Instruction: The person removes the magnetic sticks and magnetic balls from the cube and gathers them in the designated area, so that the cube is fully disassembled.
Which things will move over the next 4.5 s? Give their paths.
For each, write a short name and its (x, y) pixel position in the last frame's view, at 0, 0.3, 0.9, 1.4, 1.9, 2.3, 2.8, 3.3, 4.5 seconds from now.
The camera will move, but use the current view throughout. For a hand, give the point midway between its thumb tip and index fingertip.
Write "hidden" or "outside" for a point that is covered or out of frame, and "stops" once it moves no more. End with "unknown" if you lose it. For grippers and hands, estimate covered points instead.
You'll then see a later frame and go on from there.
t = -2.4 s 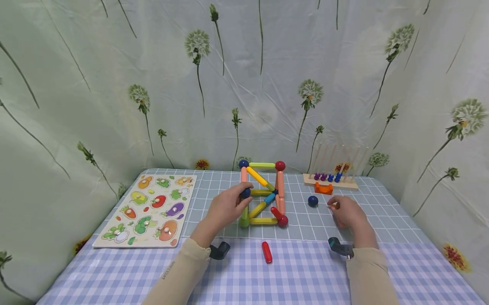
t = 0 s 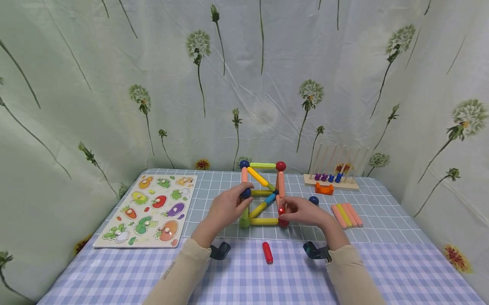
short red magnetic stick: (282, 212) (290, 211) (292, 217) (293, 220) (297, 218) (298, 219) (286, 228) (277, 245) (272, 249)
right hand: (278, 215) (288, 214) (292, 217) (292, 220) (293, 219) (293, 219) (281, 228) (273, 244) (263, 231)

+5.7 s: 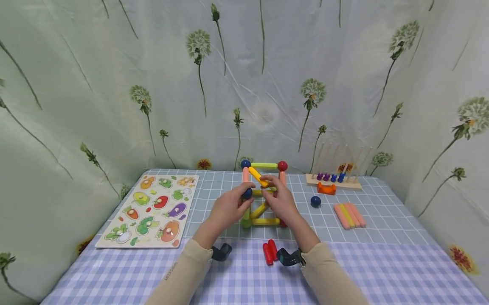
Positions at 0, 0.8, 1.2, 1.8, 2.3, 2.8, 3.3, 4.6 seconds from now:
long yellow magnetic stick: (258, 177) (276, 186) (293, 187) (317, 197) (329, 213) (332, 216) (333, 216) (338, 216)
dark blue magnetic ball: (316, 202) (316, 202) (316, 202) (316, 202) (316, 202) (316, 202) (322, 200) (332, 199)
right hand: (258, 186) (276, 183) (291, 180) (313, 186) (325, 201) (326, 206) (327, 211) (332, 213)

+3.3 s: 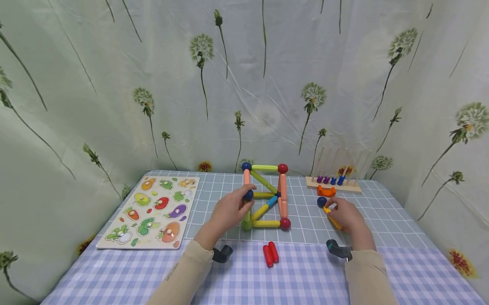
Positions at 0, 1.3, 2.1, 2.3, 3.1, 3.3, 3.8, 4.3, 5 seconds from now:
short pink magnetic stick: (284, 209) (284, 209) (284, 209) (284, 209) (286, 209) (288, 210) (294, 216) (300, 217) (311, 221)
dark blue magnetic ball: (322, 202) (332, 201) stops
right hand: (327, 213) (332, 216) (292, 200) (285, 203) (282, 205) (283, 207) (288, 216) (294, 217) (305, 221)

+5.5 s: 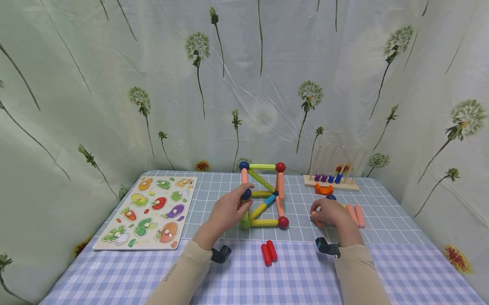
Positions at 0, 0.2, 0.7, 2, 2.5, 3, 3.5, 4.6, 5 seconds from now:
short pink magnetic stick: (317, 219) (320, 219) (326, 221) hidden hidden (330, 218) stops
long pink magnetic stick: (281, 186) (281, 186) (281, 186) (281, 186) (281, 186) (281, 186) (282, 184) (291, 179) (292, 180)
right hand: (310, 219) (312, 218) (319, 217) (313, 209) (294, 208) (280, 194) (281, 185) (289, 180) (290, 179)

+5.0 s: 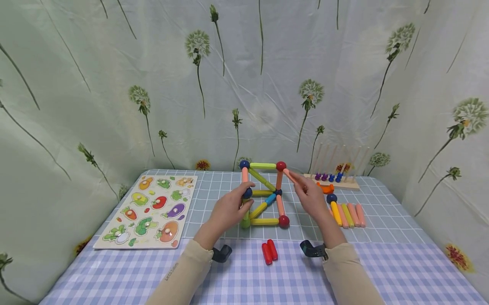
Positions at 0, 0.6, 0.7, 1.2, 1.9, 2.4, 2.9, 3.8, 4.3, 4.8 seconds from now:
short pink magnetic stick: (331, 218) (331, 218) (331, 218) (331, 218) (323, 215) (323, 213) (316, 211) (293, 227) (281, 242) (278, 246)
long pink magnetic stick: (293, 179) (307, 184) (314, 187) (336, 203) (331, 213) stops
right hand: (290, 178) (304, 184) (310, 184) (332, 194) (327, 207) (321, 208) (310, 212) (288, 221) (276, 236) (271, 234)

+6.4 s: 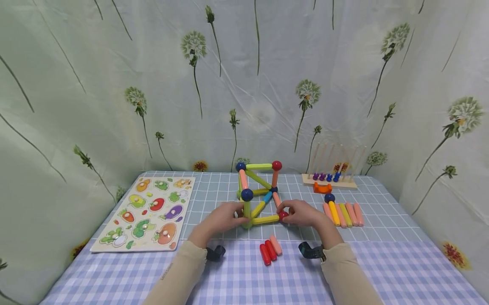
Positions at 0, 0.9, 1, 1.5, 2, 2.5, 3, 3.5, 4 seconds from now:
magnetic stick-and-ball cube frame: (260, 194) (257, 193) (257, 193) (257, 193) (260, 197) (261, 200) (261, 202) stops
long pink magnetic stick: (244, 180) (244, 180) (244, 180) (252, 182) (262, 187) (264, 191) (264, 192) stops
left hand: (246, 222) (233, 203) (231, 200) (236, 203) (240, 212) (242, 216) (239, 203) (251, 194) (251, 194)
right hand: (277, 220) (274, 210) (272, 213) (269, 215) (273, 211) (275, 216) (278, 203) (275, 194) (274, 196)

